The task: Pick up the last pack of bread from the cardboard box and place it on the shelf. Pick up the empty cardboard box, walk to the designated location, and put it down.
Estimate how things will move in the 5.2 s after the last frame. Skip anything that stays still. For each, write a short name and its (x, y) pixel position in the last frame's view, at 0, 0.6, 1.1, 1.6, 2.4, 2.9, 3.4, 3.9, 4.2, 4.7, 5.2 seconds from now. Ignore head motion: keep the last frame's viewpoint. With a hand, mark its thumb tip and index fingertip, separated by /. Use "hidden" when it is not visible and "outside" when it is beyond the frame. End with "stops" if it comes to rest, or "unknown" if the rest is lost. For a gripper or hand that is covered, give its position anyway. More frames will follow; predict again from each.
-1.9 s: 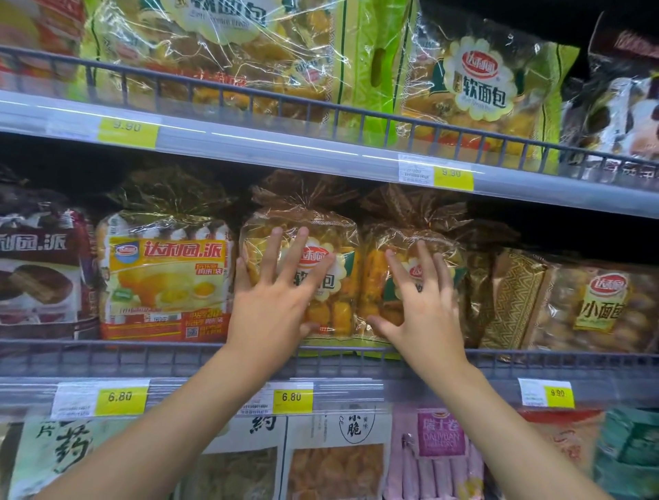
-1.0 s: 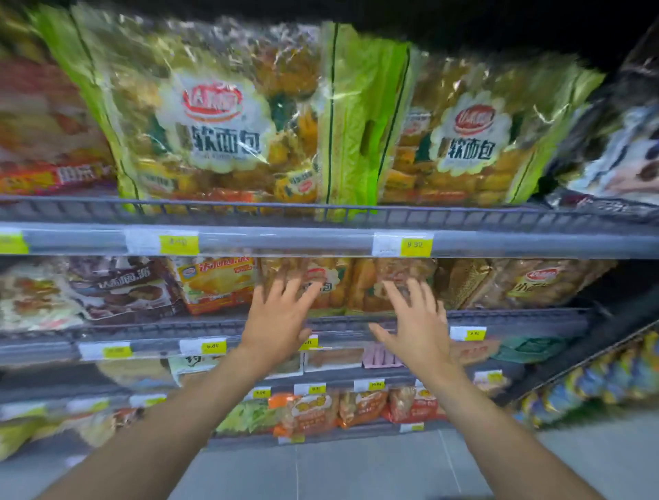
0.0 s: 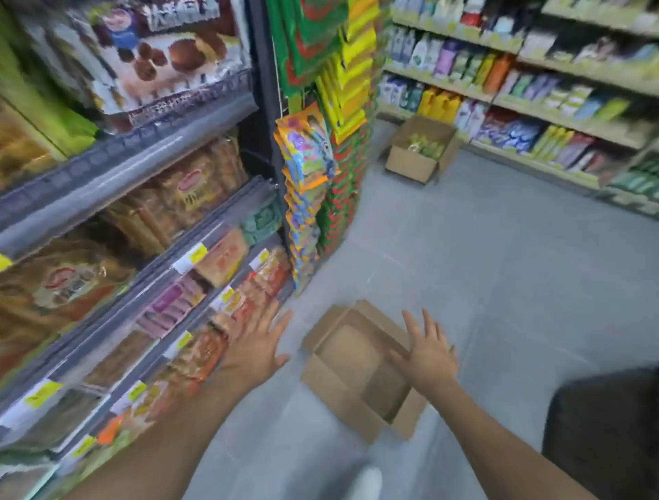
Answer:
open brown cardboard box: (364, 368) (364, 368) (364, 368) (368, 366) (416, 312) (315, 306) outside hidden hidden hidden hidden
left hand: (283, 379)/(283, 325) (334, 347)/(336, 327) (334, 344)/(336, 322) (321, 339)/(338, 318) (322, 287)/(340, 238) (157, 368)/(135, 288) unknown
right hand: (388, 349)/(405, 310) (401, 373)/(423, 362) (388, 390)/(414, 383) (405, 400)/(420, 376) (507, 333)/(523, 281) (418, 275)/(408, 209) (138, 465)/outside unknown

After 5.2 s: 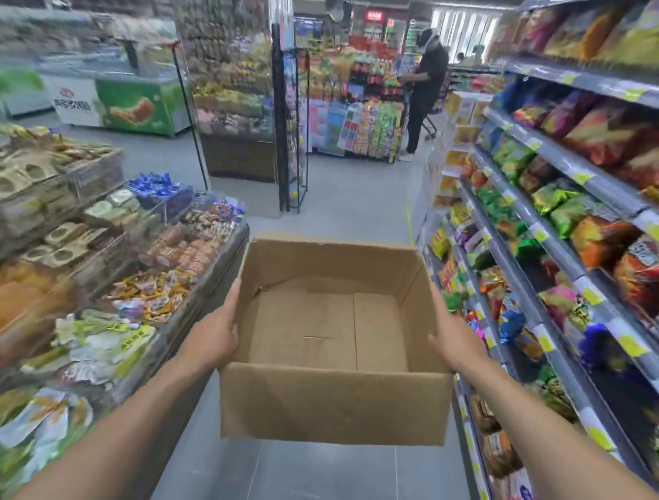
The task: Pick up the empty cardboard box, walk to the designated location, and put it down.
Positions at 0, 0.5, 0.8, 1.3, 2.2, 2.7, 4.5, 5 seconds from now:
open brown cardboard box: (337, 339) (364, 244) (379, 206) (364, 167) (359, 131) (360, 127) (394, 197) (395, 218)
left hand: (233, 326)/(235, 274) (296, 235)/(303, 202) (323, 204)/(328, 175) (328, 160)/(326, 143) (330, 127)/(332, 111) (334, 122)/(337, 112) unknown
right hand: (436, 336)/(437, 279) (428, 250)/(432, 213) (433, 210)/(432, 178) (405, 172)/(404, 149) (386, 136)/(386, 120) (387, 131)/(388, 119) (396, 204)/(407, 201) (398, 230)/(408, 228)

